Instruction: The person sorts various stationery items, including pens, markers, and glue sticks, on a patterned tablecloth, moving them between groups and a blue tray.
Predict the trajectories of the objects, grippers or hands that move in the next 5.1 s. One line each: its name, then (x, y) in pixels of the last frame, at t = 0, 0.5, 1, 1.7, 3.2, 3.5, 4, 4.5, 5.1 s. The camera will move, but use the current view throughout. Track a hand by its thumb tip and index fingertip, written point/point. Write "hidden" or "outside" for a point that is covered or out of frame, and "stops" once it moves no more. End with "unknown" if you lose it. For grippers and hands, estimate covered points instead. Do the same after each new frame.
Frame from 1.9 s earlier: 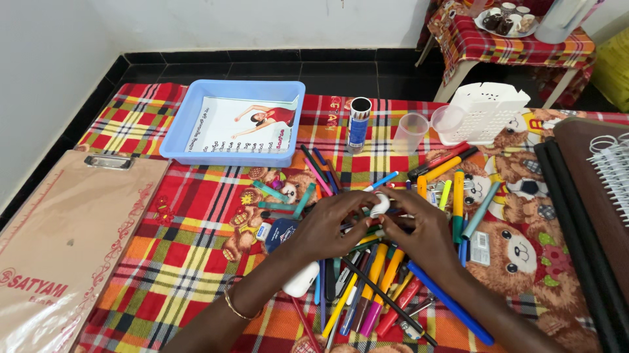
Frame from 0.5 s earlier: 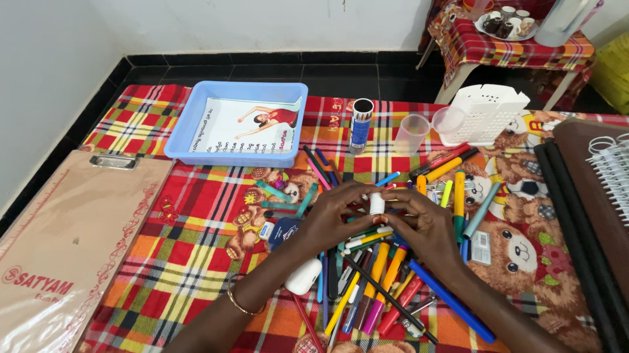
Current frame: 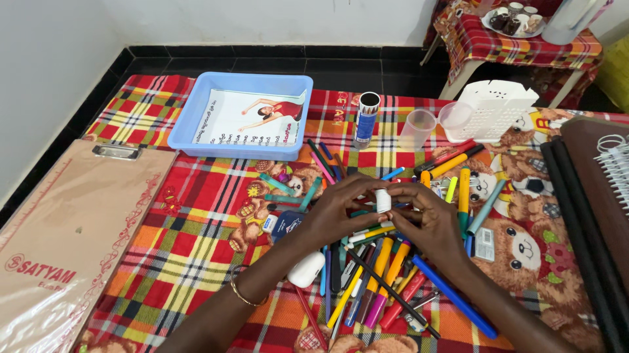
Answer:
small white coiled cable: (383, 201) (375, 197) (304, 147) (275, 140) (219, 137) stops
white earbuds case: (306, 269) (306, 269) (306, 269) (306, 269) (306, 269) (306, 269) (308, 279) (324, 252) (378, 192)
left hand: (383, 219)/(389, 184) (381, 216)/(383, 173) (313, 159)/(305, 127) (282, 152)/(278, 134) (382, 227)/(391, 220) (373, 203)/(387, 200) (360, 188)/(374, 186) (346, 180)/(359, 177) (372, 203)/(371, 182)
right hand: (391, 216)/(390, 191) (387, 210)/(385, 180) (321, 158)/(318, 132) (288, 144)/(286, 127) (396, 233)/(388, 221) (382, 243)/(374, 219) (323, 289)/(312, 267) (338, 260)/(332, 240) (385, 203)/(380, 182)

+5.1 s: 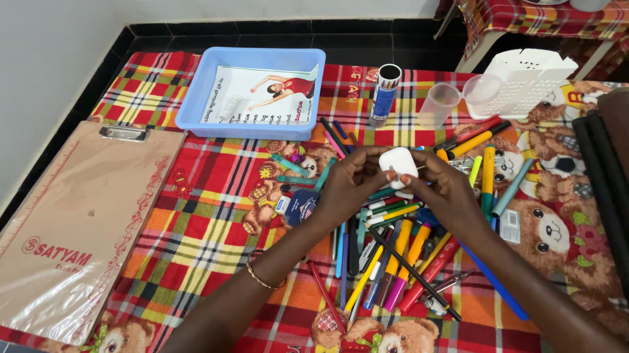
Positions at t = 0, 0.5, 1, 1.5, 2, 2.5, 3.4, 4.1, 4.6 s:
white earbuds case: (398, 166) (399, 169) (404, 176) (400, 173) (394, 171) (397, 171) (400, 170) (396, 182) (396, 189)
left hand: (392, 177)/(391, 154) (392, 178)/(390, 153) (395, 186)/(398, 163) (391, 185)/(386, 165) (390, 185)/(391, 146) (387, 185)/(392, 146) (383, 166)/(390, 154) (394, 179)/(393, 169) (392, 175)/(392, 177)
right hand: (406, 177)/(400, 155) (406, 181)/(403, 166) (409, 179)/(403, 164) (407, 194)/(409, 163) (401, 197)/(406, 157) (398, 195)/(407, 155) (403, 187)/(405, 152) (409, 179)/(401, 166) (404, 181)/(396, 173)

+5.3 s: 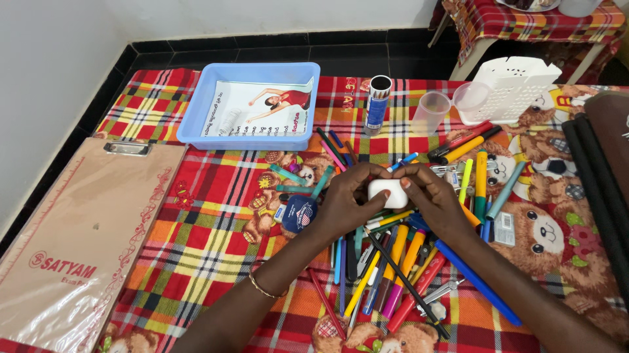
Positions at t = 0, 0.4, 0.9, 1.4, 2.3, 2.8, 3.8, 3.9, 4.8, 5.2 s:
white earbuds case: (387, 193) (388, 191) (387, 188) (382, 179) (275, 134) (279, 120) (281, 132) stops
left hand: (389, 194)/(388, 176) (387, 197)/(387, 176) (384, 193)/(386, 171) (381, 189)/(381, 164) (260, 137)/(265, 124) (261, 139)/(261, 120) (262, 139)/(261, 122) (262, 139)/(261, 121) (262, 138)/(262, 128) (261, 136)/(262, 129)
right hand: (404, 181)/(395, 180) (399, 187)/(394, 178) (397, 192)/(394, 174) (390, 192)/(391, 167) (279, 138)/(278, 123) (289, 126)/(288, 112) (292, 139)/(286, 120) (293, 139)/(286, 120) (317, 233)/(280, 207) (303, 231)/(284, 199)

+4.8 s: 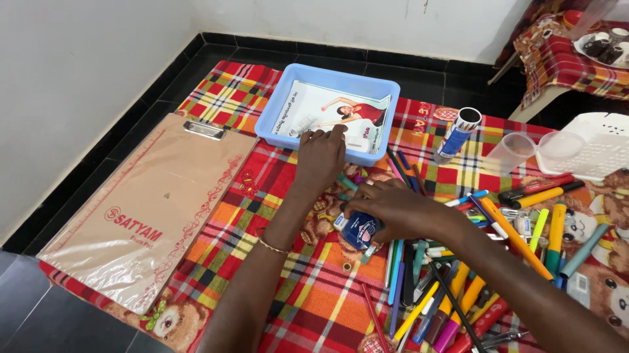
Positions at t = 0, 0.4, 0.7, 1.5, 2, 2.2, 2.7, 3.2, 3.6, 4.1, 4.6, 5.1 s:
navy blue hinged case: (362, 229) (358, 223) (360, 217) (438, 192) (445, 195) (441, 196) (452, 190) (445, 186) (441, 188) (442, 187) (443, 188) (438, 188)
left hand: (341, 141)/(343, 131) (341, 140)/(342, 132) (340, 140)/(341, 135) (435, 205)/(442, 173) (443, 217)/(450, 176) (438, 217)/(446, 176) (431, 209)/(443, 200) (414, 186)/(426, 189) (406, 181)/(431, 169) (405, 192)/(437, 160) (420, 192)/(439, 161) (419, 184)/(430, 144)
right hand: (379, 248)/(346, 213) (366, 243)/(353, 206) (362, 233)/(352, 199) (452, 178)/(437, 179) (443, 216)/(444, 180) (442, 216)/(445, 179) (448, 213)/(459, 178) (473, 196)/(467, 174) (451, 208)/(461, 172) (450, 209)/(460, 174) (449, 209)/(460, 178) (445, 216)/(451, 175)

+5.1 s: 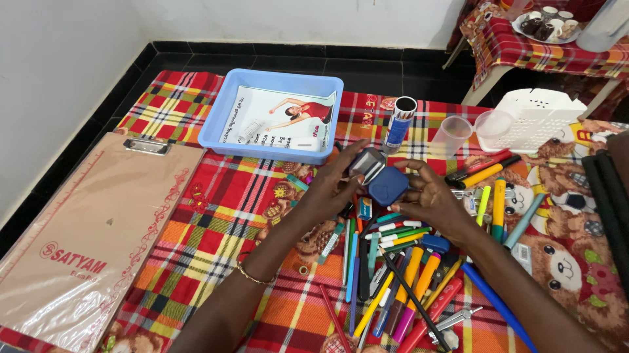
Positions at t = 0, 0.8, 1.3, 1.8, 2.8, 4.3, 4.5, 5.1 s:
navy blue hinged case: (383, 180) (392, 188) (387, 185) (382, 183) (285, 131) (277, 143) stops
left hand: (363, 179)/(368, 140) (382, 208)/(397, 177) (378, 194)/(382, 176) (378, 194)/(374, 177) (277, 140)/(275, 128) (265, 139)/(268, 141) stops
right hand: (394, 207)/(395, 167) (394, 201)/(392, 171) (397, 196)/(392, 176) (393, 196)/(390, 176) (300, 174)/(302, 150) (310, 168)/(303, 150) (310, 167)/(303, 150) (310, 175)/(298, 153)

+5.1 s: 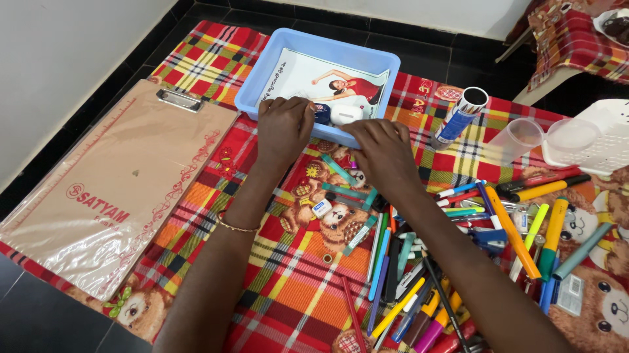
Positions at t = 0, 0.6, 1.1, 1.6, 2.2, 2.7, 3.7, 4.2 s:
bunch of teal, pink and blue sketch pens: (360, 188) (360, 188) (365, 183) (370, 189) (392, 195) (400, 189) (406, 194) (410, 193)
left hand: (311, 106)/(309, 109) (311, 106)/(309, 109) (312, 106)/(310, 109) (312, 106)/(310, 111) (332, 114)/(336, 101) (396, 177)/(417, 151) (392, 196)/(408, 170) (416, 185)/(417, 179)
right hand: (352, 154)/(345, 126) (357, 155)/(349, 137) (336, 196)/(328, 178) (369, 210)/(364, 196) (402, 215)/(398, 206) (395, 217)/(394, 205) (396, 214)/(396, 203) (406, 222)/(399, 215)

